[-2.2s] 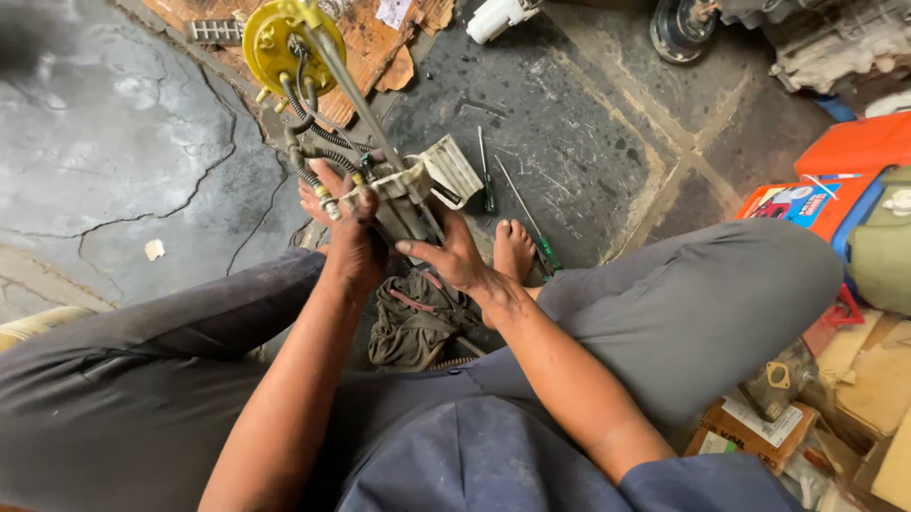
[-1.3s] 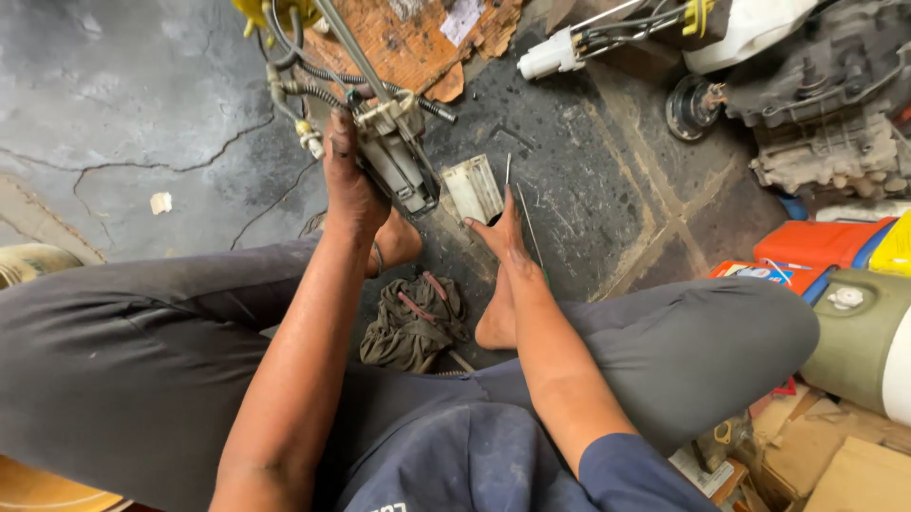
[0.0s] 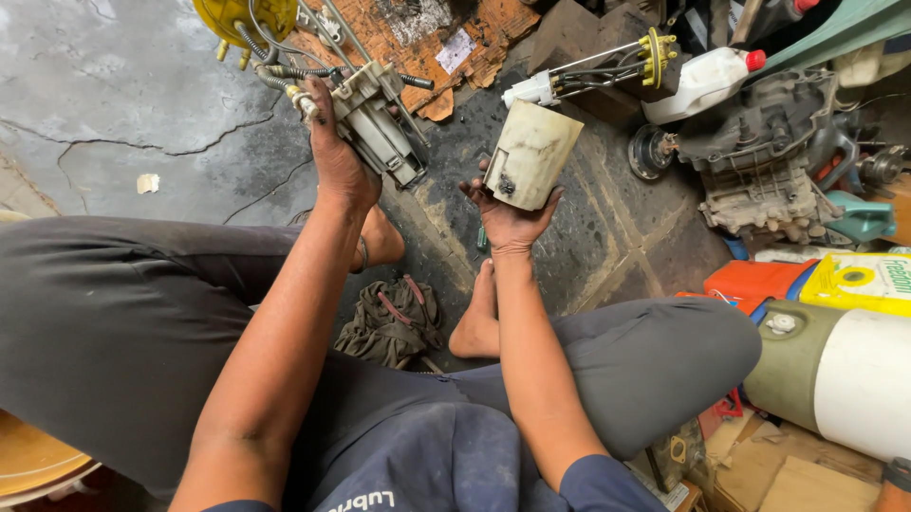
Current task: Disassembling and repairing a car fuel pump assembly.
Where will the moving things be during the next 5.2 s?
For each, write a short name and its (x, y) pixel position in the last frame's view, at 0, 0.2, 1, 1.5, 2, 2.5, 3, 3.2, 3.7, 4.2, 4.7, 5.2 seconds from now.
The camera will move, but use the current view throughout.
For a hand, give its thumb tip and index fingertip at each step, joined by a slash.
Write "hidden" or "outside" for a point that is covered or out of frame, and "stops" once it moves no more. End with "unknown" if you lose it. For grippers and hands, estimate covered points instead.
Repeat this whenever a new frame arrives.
fuel pump assembly with yellow flange, rods and hoses: (362, 97) (354, 88) (319, 88) (337, 81) (349, 84) (415, 119) (420, 119) (432, 123) (456, 153) (432, 146) (449, 161) (440, 149)
cream plastic pump housing cup: (531, 154) (507, 150) (469, 198) (471, 188) (468, 188) (442, 225) (464, 233) stops
left hand: (313, 85)/(365, 77) (297, 89)/(350, 69) (265, 91)/(338, 52) (291, 81)/(343, 57) (306, 76)/(370, 65) (375, 99)/(421, 81) (384, 98)/(427, 88) (402, 103)/(437, 96) (438, 128)/(471, 115) (392, 120)/(471, 107) (421, 132)/(492, 144) (414, 126)/(471, 123)
right hand: (567, 190)/(506, 149) (506, 199)/(530, 145) (456, 256)/(535, 183) (454, 241)/(530, 185) (464, 228)/(506, 168) (447, 245)/(467, 198) (497, 177)/(517, 140) (474, 201)/(500, 154) (474, 188)/(524, 138) (458, 211)/(507, 141) (473, 192)/(532, 132) (507, 184)/(535, 152)

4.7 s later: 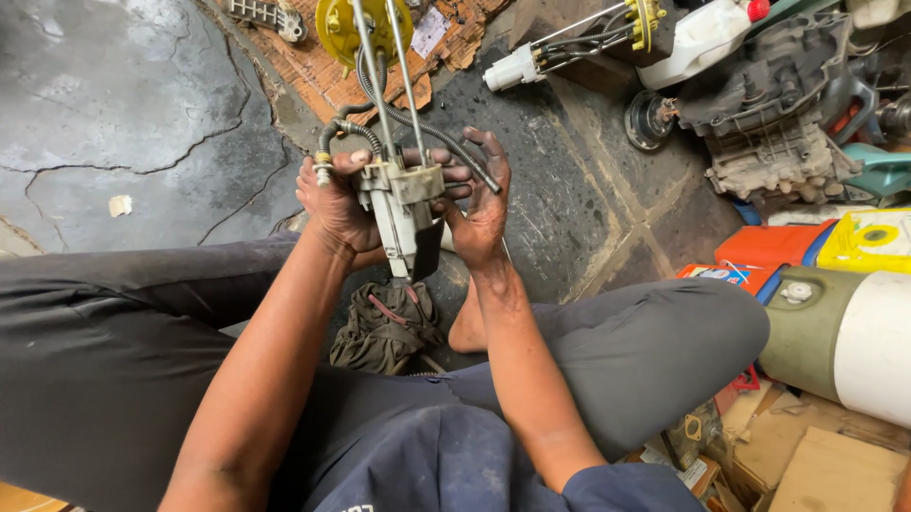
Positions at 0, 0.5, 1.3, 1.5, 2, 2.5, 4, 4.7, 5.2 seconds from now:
fuel pump assembly with yellow flange, rods and hoses: (396, 179) (389, 166) (362, 144) (350, 141) (347, 126) (337, 124) (377, 151) (394, 155) (392, 154)
cream plastic pump housing cup: (447, 236) (447, 236) (431, 246) (432, 239) (460, 218) (441, 207) stops
left hand: (358, 154)/(443, 156) (355, 146)/(422, 134) (335, 129)/(371, 117) (319, 125)/(371, 115) (300, 121)/(335, 101) (286, 129)/(335, 106) (354, 162)/(375, 131) (376, 173)/(395, 128) (372, 167)/(392, 130)
right hand: (430, 206)/(487, 138) (478, 187)/(505, 151) (438, 280)/(446, 218) (438, 271)/(449, 212) (458, 267)/(496, 184) (433, 257)/(469, 168) (438, 250)/(488, 178) (459, 236)/(479, 186) (461, 240)/(482, 187)

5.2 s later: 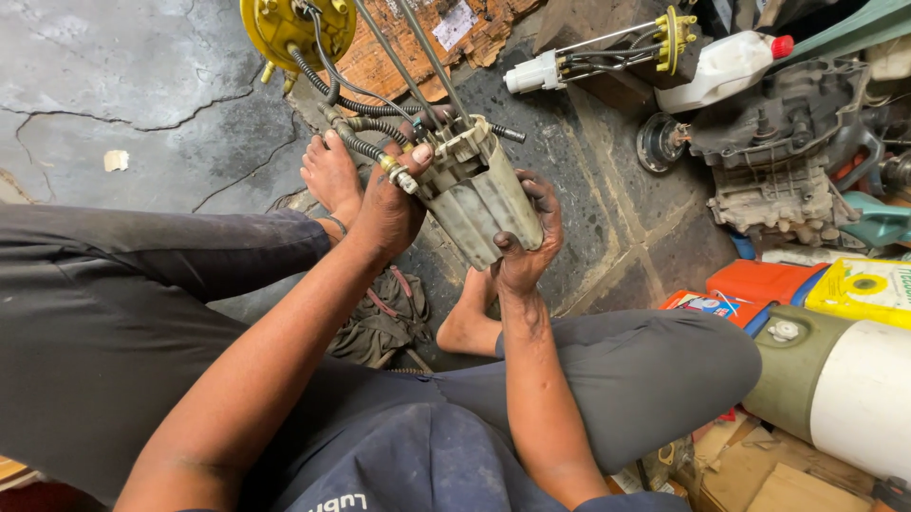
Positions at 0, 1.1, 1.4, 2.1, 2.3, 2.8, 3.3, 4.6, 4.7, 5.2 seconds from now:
fuel pump assembly with yellow flange, rods and hoses: (441, 139) (417, 148) (423, 164) (465, 153) (458, 154) (472, 150) (498, 160) (533, 218) (529, 235) (510, 259)
cream plastic pump housing cup: (484, 203) (463, 226) (462, 239) (477, 223) (472, 222) (484, 219) (500, 226) (533, 237) (535, 249) (512, 265)
left hand: (422, 150)/(442, 114) (389, 151)/(449, 117) (391, 154)/(458, 134) (447, 158)/(456, 127) (449, 155)/(461, 129) (450, 142)/(470, 120) (468, 144)/(475, 122) (517, 276)/(520, 174) (502, 279)/(526, 183) (488, 288)/(527, 218)
right hand: (498, 238)/(525, 186) (432, 300)/(496, 225) (421, 313)/(485, 250) (499, 255)/(514, 198) (498, 258)/(514, 196) (532, 221)/(499, 196) (549, 213)/(500, 183) (551, 216)/(516, 180) (561, 215)/(520, 174) (569, 223)/(521, 175)

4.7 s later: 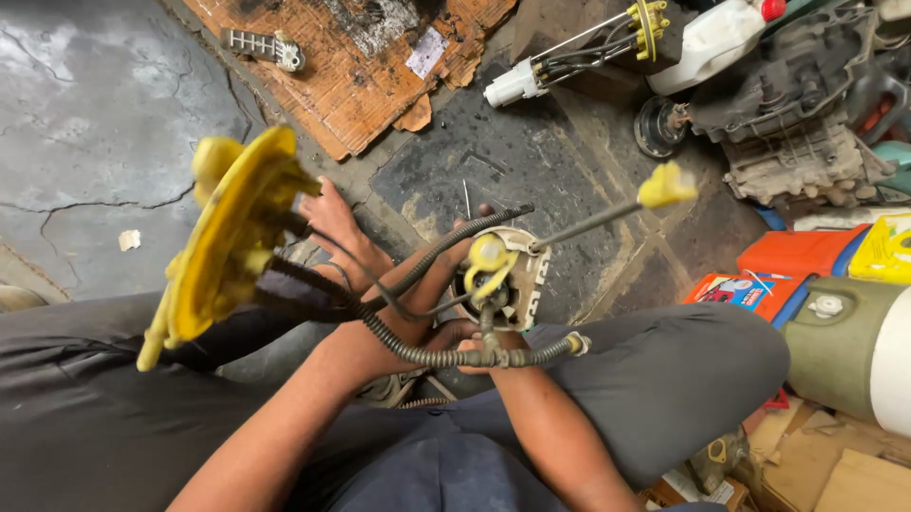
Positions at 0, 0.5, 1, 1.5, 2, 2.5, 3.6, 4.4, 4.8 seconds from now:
fuel pump assembly with yellow flange, rods and hoses: (487, 282) (477, 306) (474, 304) (466, 294) (452, 283) (442, 276) (408, 264) (460, 282) (454, 279)
cream plastic pump housing cup: (515, 282) (498, 300) (499, 297) (491, 288) (475, 283) (466, 279) (438, 262) (461, 269) (443, 267)
left hand: (472, 328)/(468, 233) (464, 337)/(483, 263) (464, 339)/(478, 258) (466, 337)/(464, 236) (465, 347)/(438, 226) (473, 351)/(432, 216) (444, 309)/(382, 217) (486, 305)/(420, 235) (477, 292)/(447, 257)
right hand: (535, 242)/(486, 209) (549, 247)/(490, 208) (539, 249)/(487, 208) (534, 242)/(481, 211) (525, 247)/(483, 222) (523, 243)/(479, 223) (479, 235)/(440, 222) (510, 236)/(460, 227) (492, 245)/(448, 228)

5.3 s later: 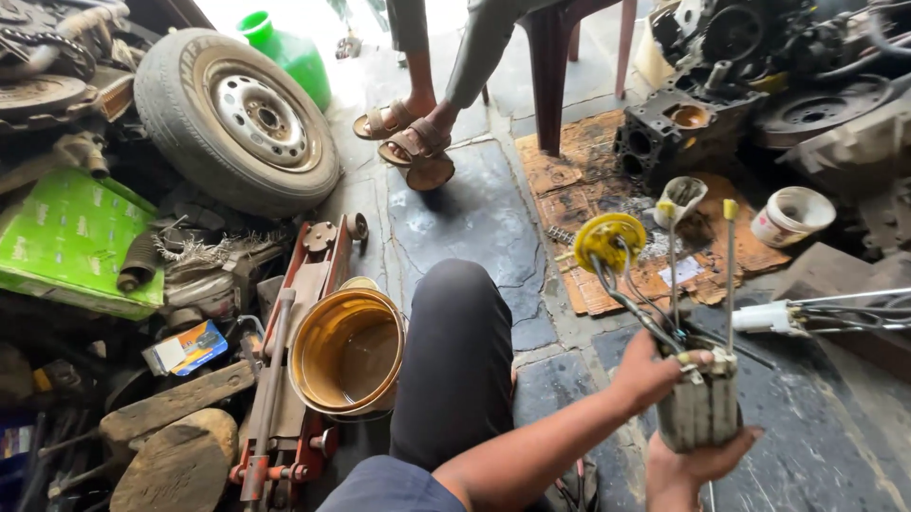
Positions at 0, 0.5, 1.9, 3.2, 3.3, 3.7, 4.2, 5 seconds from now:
fuel pump assembly with yellow flange, rods and hoses: (692, 356) (657, 330) (625, 322) (620, 320) (622, 320) (620, 319) (622, 321) (628, 325)
cream plastic pump housing cup: (697, 404) (668, 387) (649, 395) (641, 384) stops
left hand: (708, 359)/(692, 321) (660, 325)/(652, 304) (637, 330)/(644, 302) (629, 322)/(629, 300) (628, 322)/(627, 299) (625, 321)/(624, 298) (629, 324)/(630, 299) (633, 331)/(636, 300)
right hand: (760, 436)/(725, 380) (725, 402)/(697, 374) (739, 424)/(703, 386) (720, 406)/(692, 384) stops

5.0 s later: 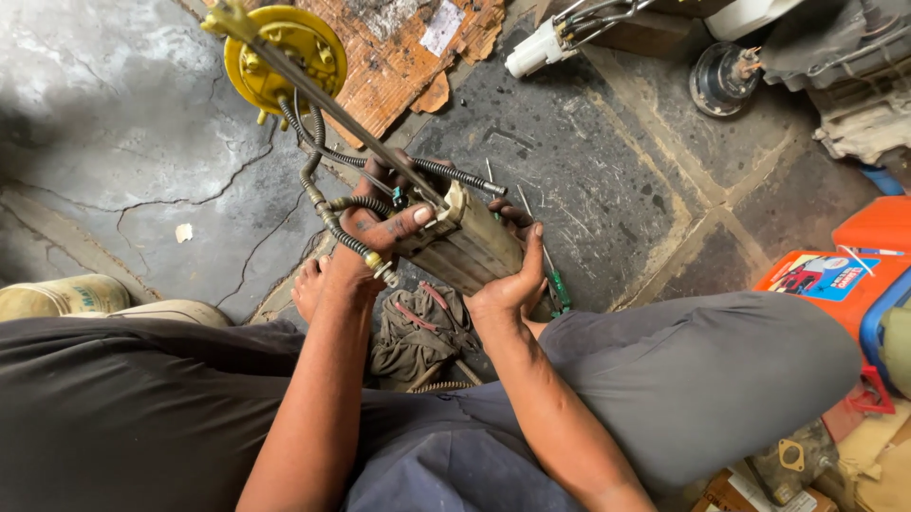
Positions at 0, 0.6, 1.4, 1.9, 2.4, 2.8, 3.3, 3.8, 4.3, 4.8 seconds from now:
fuel pump assembly with yellow flange, rods and hoses: (420, 203) (346, 202) (393, 234) (438, 191) (478, 182) (502, 181) (495, 188) (489, 181) (445, 175) (429, 160)
cream plastic pump housing cup: (468, 246) (419, 253) (403, 328) (444, 303) (465, 274) (492, 280) (483, 278) (475, 272) (443, 258) (435, 250)
left hand: (431, 215)/(410, 156) (305, 201)/(348, 136) (354, 185)/(427, 151) (391, 157)/(438, 155) (438, 223)/(411, 174) (469, 348)/(476, 168) (485, 324)/(466, 186) (475, 295)/(444, 159) (441, 249)/(429, 165) (393, 232)/(421, 142)
right hand: (540, 224)/(509, 211) (467, 324)/(458, 240) (433, 400)/(421, 290) (451, 415)/(492, 244) (443, 367)/(531, 227) (460, 378)/(570, 227) (449, 371)/(547, 234) (444, 365)/(542, 227) (477, 371)/(516, 221) (471, 362)/(497, 196)

